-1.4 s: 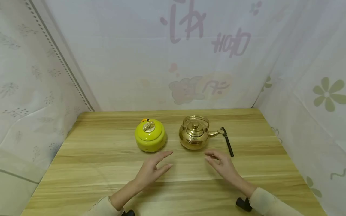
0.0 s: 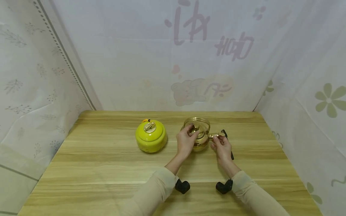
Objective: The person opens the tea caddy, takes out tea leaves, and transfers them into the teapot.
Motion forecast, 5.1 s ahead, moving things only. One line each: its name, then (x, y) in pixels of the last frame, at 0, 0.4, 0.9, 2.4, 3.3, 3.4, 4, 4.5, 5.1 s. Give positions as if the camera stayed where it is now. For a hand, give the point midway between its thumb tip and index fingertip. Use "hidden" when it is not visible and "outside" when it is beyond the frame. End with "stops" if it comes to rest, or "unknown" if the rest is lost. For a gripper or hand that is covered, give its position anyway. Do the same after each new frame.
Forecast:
gold teapot lid: (196, 130) (197, 130) (197, 130) (194, 139) (177, 162) (177, 163) (177, 166) stops
left hand: (193, 128) (193, 127) (193, 126) (188, 136) (172, 160) (172, 161) (172, 164) stops

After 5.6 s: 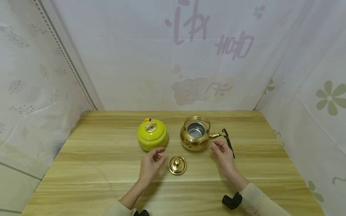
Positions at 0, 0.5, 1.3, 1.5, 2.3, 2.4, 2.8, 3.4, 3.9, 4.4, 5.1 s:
left hand: (162, 154) (143, 138) (142, 127) (143, 127) (146, 126) stops
right hand: (209, 144) (183, 144) (160, 134) stops

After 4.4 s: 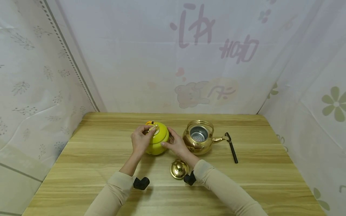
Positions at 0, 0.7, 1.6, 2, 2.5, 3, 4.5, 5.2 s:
yellow tea caddy lid with tassel: (155, 133) (155, 132) (151, 131) (140, 136) (125, 152) (122, 163) (124, 166) (123, 166)
left hand: (149, 128) (148, 128) (140, 126) (130, 131) (115, 148) (113, 160) (113, 163) (118, 151)
right hand: (160, 136) (160, 135) (161, 135) (160, 135) (160, 135) (160, 135) (161, 135) (166, 140)

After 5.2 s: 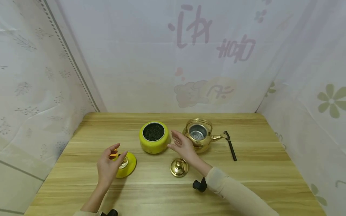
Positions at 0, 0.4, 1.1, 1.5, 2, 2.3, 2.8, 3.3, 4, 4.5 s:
dark long-handled tea scoop: (230, 145) (230, 145) (230, 145) (230, 145) (230, 144) (229, 144) (231, 142) (245, 132) (196, 122) (168, 132)
left hand: (118, 150) (125, 142) (134, 136) (137, 135) (140, 135) (141, 135) unknown
right hand: (166, 138) (183, 145) (231, 153) (232, 157) (232, 159) (234, 158) (238, 152) (251, 139) (206, 128) (171, 132)

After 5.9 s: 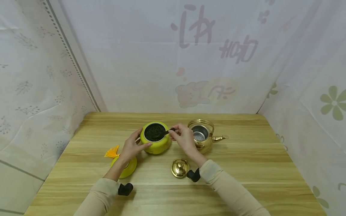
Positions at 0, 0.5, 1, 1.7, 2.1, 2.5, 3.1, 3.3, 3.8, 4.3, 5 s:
dark long-handled tea scoop: (164, 133) (165, 134) (165, 135) (163, 137) (163, 136) (163, 137) (163, 136) (164, 136) (166, 136) (169, 135) (177, 132)
scoopful of dark tea leaves: hidden hidden hidden hidden hidden hidden hidden hidden (152, 134) (154, 132) (160, 128)
right hand: (165, 132) (166, 134) (166, 135) (164, 138) (162, 138) (162, 138) (163, 137) (163, 137) (167, 137) (170, 137) (183, 134)

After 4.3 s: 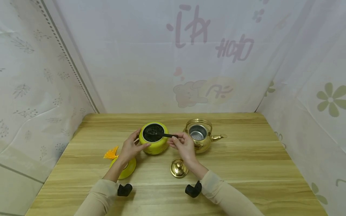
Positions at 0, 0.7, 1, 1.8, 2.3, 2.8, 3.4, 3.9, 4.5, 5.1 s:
dark long-handled tea scoop: (167, 135) (175, 132) (185, 132) (217, 136) (218, 134) (215, 134) (213, 133) (210, 133) (212, 133) (206, 133)
scoopful of dark tea leaves: (152, 132) (158, 128) (169, 127) (201, 130) (203, 129) (201, 130) (200, 132) (198, 136) (198, 136) hidden
left hand: (140, 137) (137, 136) (142, 137) (176, 139) (182, 137) (184, 136) (185, 136) (185, 136) (184, 136) (177, 139)
right hand: (168, 137) (181, 134) (194, 135) (226, 140) (226, 137) (222, 136) (217, 134) (214, 132) (218, 133) (214, 135)

